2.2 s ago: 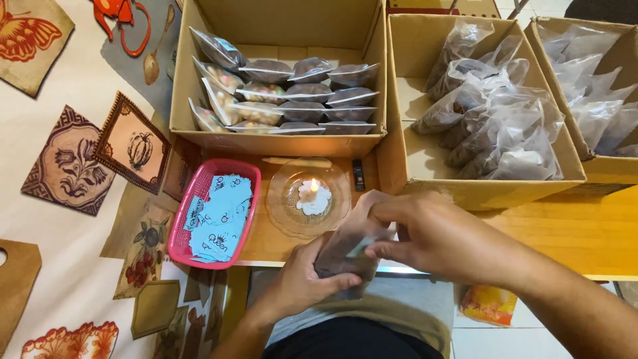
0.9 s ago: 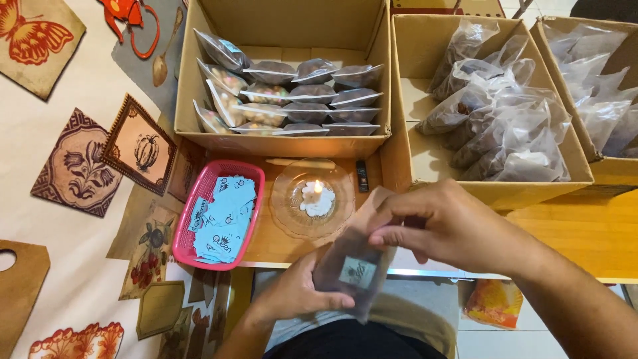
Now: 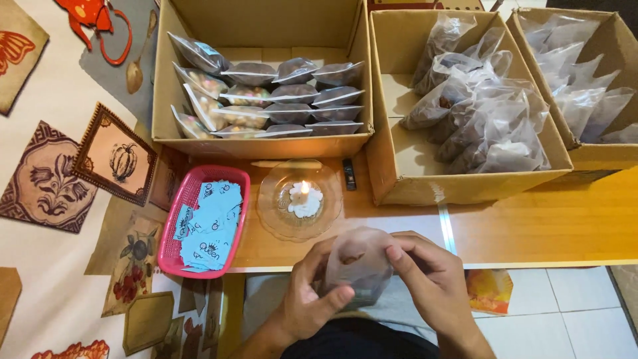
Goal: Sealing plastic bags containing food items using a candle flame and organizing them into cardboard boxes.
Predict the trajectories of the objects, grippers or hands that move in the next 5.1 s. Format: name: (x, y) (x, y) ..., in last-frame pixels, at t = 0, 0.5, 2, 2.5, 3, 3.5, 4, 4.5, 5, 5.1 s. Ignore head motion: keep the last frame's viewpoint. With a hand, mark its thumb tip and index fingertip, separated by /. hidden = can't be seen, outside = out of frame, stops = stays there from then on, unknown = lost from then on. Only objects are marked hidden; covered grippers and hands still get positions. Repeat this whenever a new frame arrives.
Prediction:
clear plastic bag of brown snacks with a blue label: (358, 265) (358, 270) (358, 275) (354, 267) (354, 269) (338, 259) (348, 268) (355, 278) (356, 270) (354, 269)
left hand: (349, 289)/(350, 245) (330, 257)/(346, 249) (325, 270)/(327, 274) (326, 265)/(321, 240) (329, 260)/(330, 259) (352, 263)/(342, 240) (322, 254)/(324, 241) (319, 257)/(326, 255) (324, 267)/(328, 257) (325, 262)/(325, 254)
right hand: (390, 249)/(378, 252) (394, 252)/(387, 248) (403, 265)/(401, 263) (393, 259)/(394, 241) (398, 264)/(399, 263) (353, 259)/(352, 252) (384, 251)/(380, 250) (404, 252)/(402, 248) (399, 257)/(397, 256) (396, 258)/(395, 248)

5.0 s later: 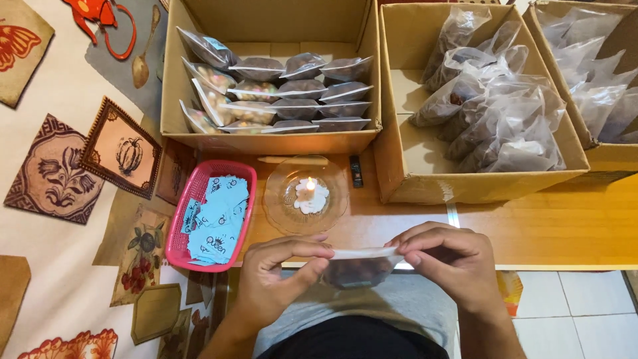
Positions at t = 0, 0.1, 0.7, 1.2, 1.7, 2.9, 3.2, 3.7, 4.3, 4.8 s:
clear plastic bag of brown snacks with a blue label: (359, 268) (357, 266) (351, 260) (342, 259) (341, 274) (349, 269) (351, 268) (349, 271) (348, 263) (347, 261)
left hand: (326, 264)/(331, 254) (327, 259)/(328, 251) (323, 250)/(328, 246) (349, 258)/(346, 244) (317, 248)/(320, 240) (320, 262)/(325, 245) (320, 257)/(329, 251) (313, 254)/(323, 253) (337, 259)/(339, 253) (333, 259)/(336, 247)
right hand: (403, 256)/(401, 255) (400, 257)/(399, 247) (393, 249)/(391, 244) (352, 256)/(350, 248) (387, 245)/(386, 244) (404, 255)/(397, 269) (384, 279)/(380, 247) (384, 254)/(388, 251) (353, 259)/(358, 249) (362, 249)/(369, 243)

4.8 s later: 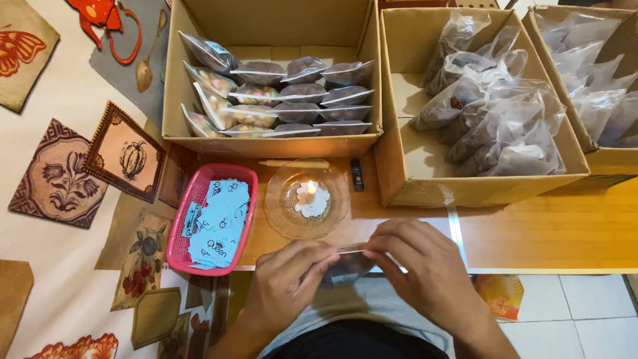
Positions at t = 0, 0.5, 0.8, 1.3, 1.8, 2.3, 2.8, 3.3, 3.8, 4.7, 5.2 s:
clear plastic bag of brown snacks with a blue label: (348, 264) (337, 267) (341, 267) (350, 254) (342, 241) (341, 214) (337, 207) (333, 212) (328, 219) (327, 232) (333, 245)
left hand: (334, 262)/(337, 250) (318, 255)/(321, 245) (323, 254)/(324, 244) (316, 249)/(319, 251) (309, 237)/(313, 240) (304, 211)/(310, 223) (299, 205)/(307, 218) (294, 210)/(302, 220) (289, 218)/(297, 228) (291, 238)/(296, 248) (316, 233)/(318, 232)
right hand: (363, 252)/(370, 246) (401, 238)/(390, 236) (375, 241)/(372, 243) (362, 211)/(361, 218) (352, 202)/(349, 207) (341, 178)/(337, 181) (330, 171)/(328, 174) (329, 173)/(327, 177) (324, 182)/(323, 183) (318, 194)/(322, 202) (340, 217)/(342, 219)

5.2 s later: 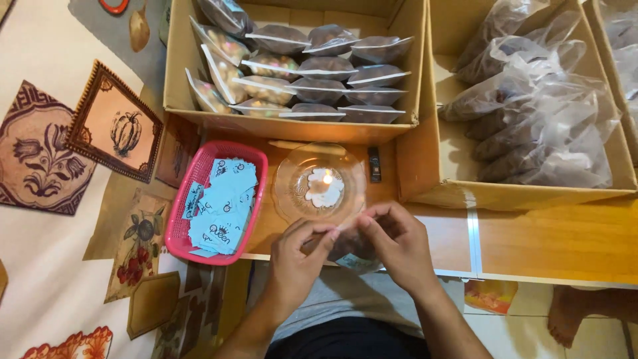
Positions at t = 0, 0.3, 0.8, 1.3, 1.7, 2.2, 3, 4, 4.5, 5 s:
clear plastic bag of brown snacks with a blue label: (352, 248) (360, 257) (358, 267) (336, 257) (321, 245) (312, 233) (307, 217) (322, 220) (330, 224) (347, 250)
left hand: (335, 234)/(336, 232) (354, 249)/(357, 243) (342, 247)/(336, 250) (319, 225)/(318, 217) (305, 211)/(308, 215) (292, 194)/(301, 194) (293, 170)/(297, 174) (310, 172)/(316, 180) (319, 177)/(321, 188) (325, 229)/(327, 225)
right hand: (362, 217)/(363, 219) (361, 249)/(359, 244) (385, 246)/(376, 241) (372, 223)/(363, 223) (359, 213)/(351, 209) (343, 199)/(341, 201) (344, 189)/(342, 194) (361, 197)/(359, 202) (369, 203)/(366, 208) (376, 244)/(370, 226)

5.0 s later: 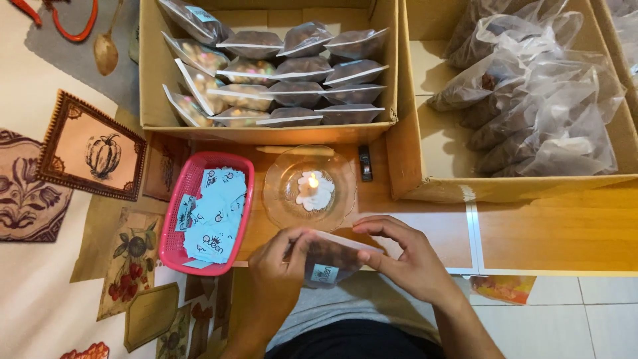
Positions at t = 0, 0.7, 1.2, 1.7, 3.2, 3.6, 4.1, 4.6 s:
clear plastic bag of brown snacks with a blue label: (331, 259) (346, 282) (345, 281) (328, 276) (316, 228) (308, 224) (312, 253) (332, 274)
left hand: (309, 239)/(312, 234) (345, 272)/(356, 269) (344, 271)/(348, 265) (310, 247)/(318, 253) (315, 228)/(308, 200) (307, 222)/(295, 196) (312, 227)/(296, 198) (279, 232)/(266, 191)
right hand: (359, 253)/(355, 232) (357, 276)/(353, 270) (360, 282)/(359, 276) (346, 261)/(344, 263) (336, 196)/(335, 202) (324, 190)/(326, 197) (327, 227)/(327, 229) (355, 246)/(354, 253)

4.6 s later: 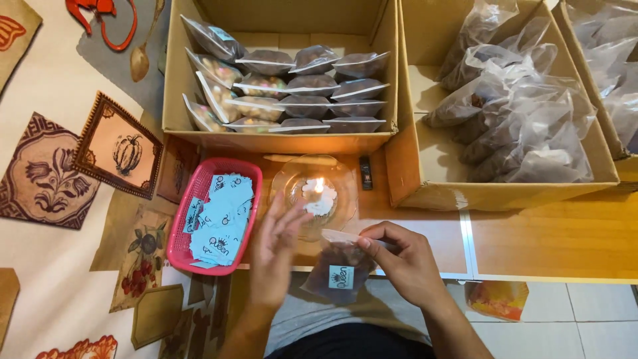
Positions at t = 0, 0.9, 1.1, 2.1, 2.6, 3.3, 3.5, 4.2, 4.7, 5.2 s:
clear plastic bag of brown snacks with a blue label: (339, 267) (354, 255) (343, 267) (341, 262) (336, 261) (330, 240) (336, 228) (341, 219) (336, 221) (330, 228)
left hand: (293, 222)/(279, 189) (266, 260)/(269, 266) (330, 262)/(319, 218) (338, 249)/(340, 248) (331, 247)/(333, 245) (303, 225)/(306, 226) (308, 214)/(307, 217) (302, 204)/(307, 206) (297, 208)/(300, 212) (289, 218)/(293, 220)
right hand: (360, 240)/(360, 248) (370, 248)/(373, 252) (354, 254)/(356, 257) (347, 255)/(347, 254) (344, 251)/(344, 250) (351, 199)/(348, 207) (351, 189)/(348, 196) (347, 178)/(342, 182) (339, 180)/(336, 184) (332, 185)/(331, 187)

